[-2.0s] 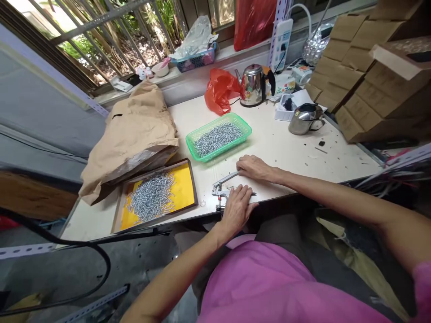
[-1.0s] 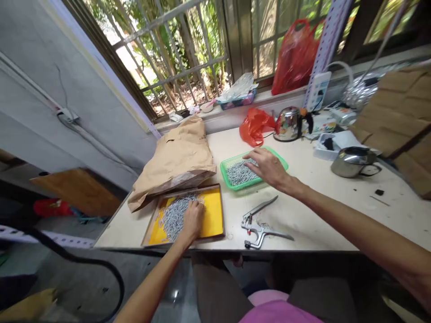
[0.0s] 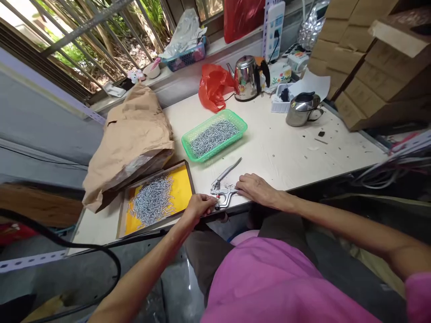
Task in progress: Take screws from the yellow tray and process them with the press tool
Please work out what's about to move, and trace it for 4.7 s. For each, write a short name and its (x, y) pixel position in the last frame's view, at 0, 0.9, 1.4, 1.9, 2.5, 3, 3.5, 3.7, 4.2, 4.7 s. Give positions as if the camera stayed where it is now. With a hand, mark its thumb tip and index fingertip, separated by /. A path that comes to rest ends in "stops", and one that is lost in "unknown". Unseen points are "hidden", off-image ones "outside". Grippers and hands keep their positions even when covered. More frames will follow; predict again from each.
metal press pliers: (225, 191) (224, 191) (225, 188) (233, 184) (232, 182) (222, 191) (218, 190) (221, 199) (220, 195) (224, 194)
small silver screw: (218, 199) (217, 199) hidden hidden hidden hidden hidden (194, 165) hidden hidden
left hand: (220, 199)/(216, 206) (226, 202)/(215, 208) (223, 194)/(220, 192) (237, 190)/(234, 179) (236, 188)/(233, 177) (258, 206)/(252, 190) (257, 219)/(251, 202) (200, 202)/(206, 194) (169, 198)/(173, 203) (218, 198)/(213, 206)
right hand: (238, 192)/(239, 191) (238, 194)/(231, 173) (239, 190)/(238, 180) (243, 188)/(243, 179) (241, 187)/(239, 174) (233, 166)/(234, 166) (204, 203)/(206, 205) (193, 165)/(193, 167) (221, 176)/(220, 176) (237, 196)/(238, 195)

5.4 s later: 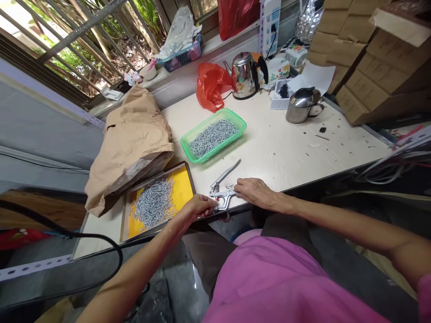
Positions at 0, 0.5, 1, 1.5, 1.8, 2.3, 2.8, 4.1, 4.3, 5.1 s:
metal press pliers: (224, 193) (225, 193) (223, 192) (225, 190) (231, 186) (233, 186) (218, 194) (219, 199) (219, 199) (221, 194)
left hand: (224, 204)/(214, 210) (223, 205)/(214, 209) (224, 205)/(214, 209) (224, 198)/(221, 191) (234, 195)/(233, 176) (238, 187)/(234, 188) (248, 203)/(247, 190) (170, 194)/(172, 196) (169, 195)/(172, 195) (216, 203)/(216, 207)
right hand: (237, 194)/(240, 194) (237, 196)/(237, 193) (237, 197)/(228, 171) (237, 194)/(233, 179) (243, 195)/(239, 176) (238, 185)/(241, 186) (237, 172)/(237, 171) (211, 164)/(210, 161) (228, 187)/(228, 187) (236, 195)/(237, 194)

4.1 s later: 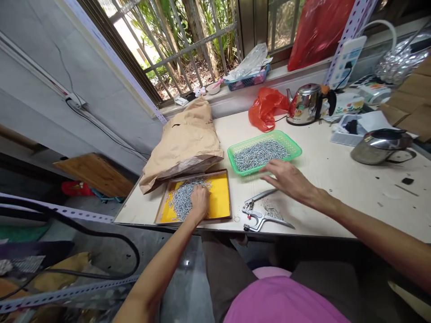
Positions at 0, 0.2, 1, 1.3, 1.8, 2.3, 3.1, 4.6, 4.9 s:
metal press pliers: (258, 214) (258, 214) (261, 210) (262, 209) (262, 209) (264, 208) (276, 208) (260, 215) (260, 215)
small silver screw: hidden hidden (252, 215) (254, 217) (254, 216) hidden hidden (243, 174) hidden
left hand: (208, 193)/(208, 195) (207, 193)/(209, 194) (254, 217)/(252, 221) (257, 218)/(251, 224) (259, 218)/(252, 223) (261, 214)/(258, 208) (276, 212)/(278, 209) (211, 194)/(212, 194) (206, 184)/(208, 186)
right hand: (262, 177)/(261, 174) (272, 205)/(271, 205) (277, 216)/(278, 217) (279, 213)/(280, 215) (276, 214)/(272, 191) (276, 211)/(272, 199) (283, 212)/(284, 211) (244, 176)/(244, 178) (258, 156)/(254, 147)

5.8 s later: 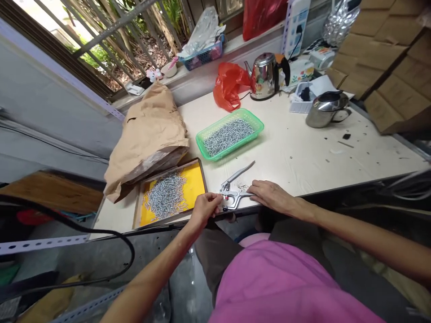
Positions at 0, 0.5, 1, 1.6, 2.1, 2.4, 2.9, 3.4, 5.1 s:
metal press pliers: (234, 193) (236, 190) (236, 189) (238, 187) (246, 183) (248, 184) (234, 190) (233, 193) (234, 199)
left hand: (226, 198)/(224, 202) (234, 200)/(227, 207) (236, 200)/(228, 206) (238, 194)/(236, 186) (250, 190)/(248, 178) (249, 187)/(247, 184) (265, 204)/(263, 190) (272, 213)/(265, 196) (177, 192)/(167, 181)
right hand: (252, 196)/(252, 197) (253, 190)/(254, 190) (251, 194)/(241, 169) (250, 190)/(251, 180) (256, 187)/(256, 179) (254, 184)/(255, 183) (255, 173)/(253, 171) (231, 197)/(231, 197) unknown

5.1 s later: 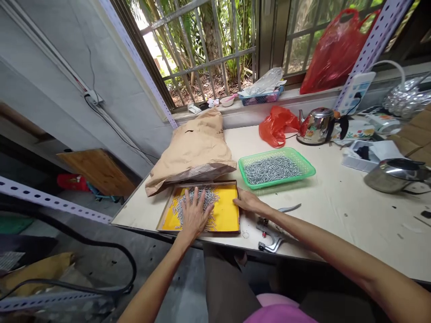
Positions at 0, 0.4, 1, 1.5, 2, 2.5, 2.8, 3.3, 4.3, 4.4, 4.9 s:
metal press pliers: (272, 233) (272, 233) (272, 233) (273, 231) (271, 232) (271, 232) (271, 232) (277, 228) stops
small silver screw: hidden hidden hidden hidden hidden hidden (232, 210) (265, 228) (274, 233) stops
left hand: (212, 204)/(205, 191) (209, 207)/(201, 193) (228, 195)/(231, 193) (230, 190)/(230, 193) (207, 202)/(210, 202) (213, 208)/(215, 205) (232, 215)/(233, 215) (266, 229)/(264, 228) (282, 239)/(269, 240) stops

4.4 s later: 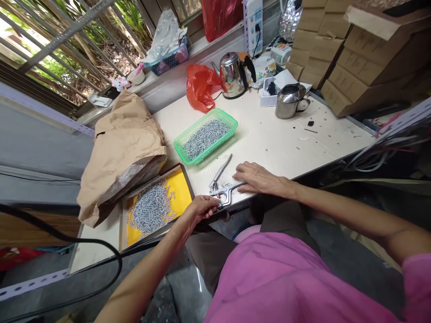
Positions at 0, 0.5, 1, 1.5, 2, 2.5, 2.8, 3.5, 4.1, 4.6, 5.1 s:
metal press pliers: (224, 189) (222, 190) (228, 182) (233, 179) (229, 180) (220, 190) (218, 193) (219, 198) (221, 194) stops
small silver screw: hidden hidden hidden hidden hidden hidden hidden hidden (174, 193) (216, 199) (217, 200)
left hand: (224, 201)/(217, 206) (224, 201)/(217, 206) (231, 190)/(227, 176) (236, 186)/(233, 179) (237, 188)/(234, 176) (257, 204)/(249, 186) (260, 215)/(253, 196) (167, 200)/(171, 203) (176, 195)/(178, 196) (219, 199)/(216, 204) (221, 200)/(216, 207)
right hand: (239, 189)/(235, 179) (237, 188)/(228, 172) (238, 188)/(232, 176) (242, 182)/(241, 176) (239, 179)/(239, 172) (226, 173)/(225, 172) (217, 203)/(220, 202) (187, 146)/(183, 140) (234, 195)/(233, 193) (236, 191)/(235, 191) (237, 190)/(236, 191)

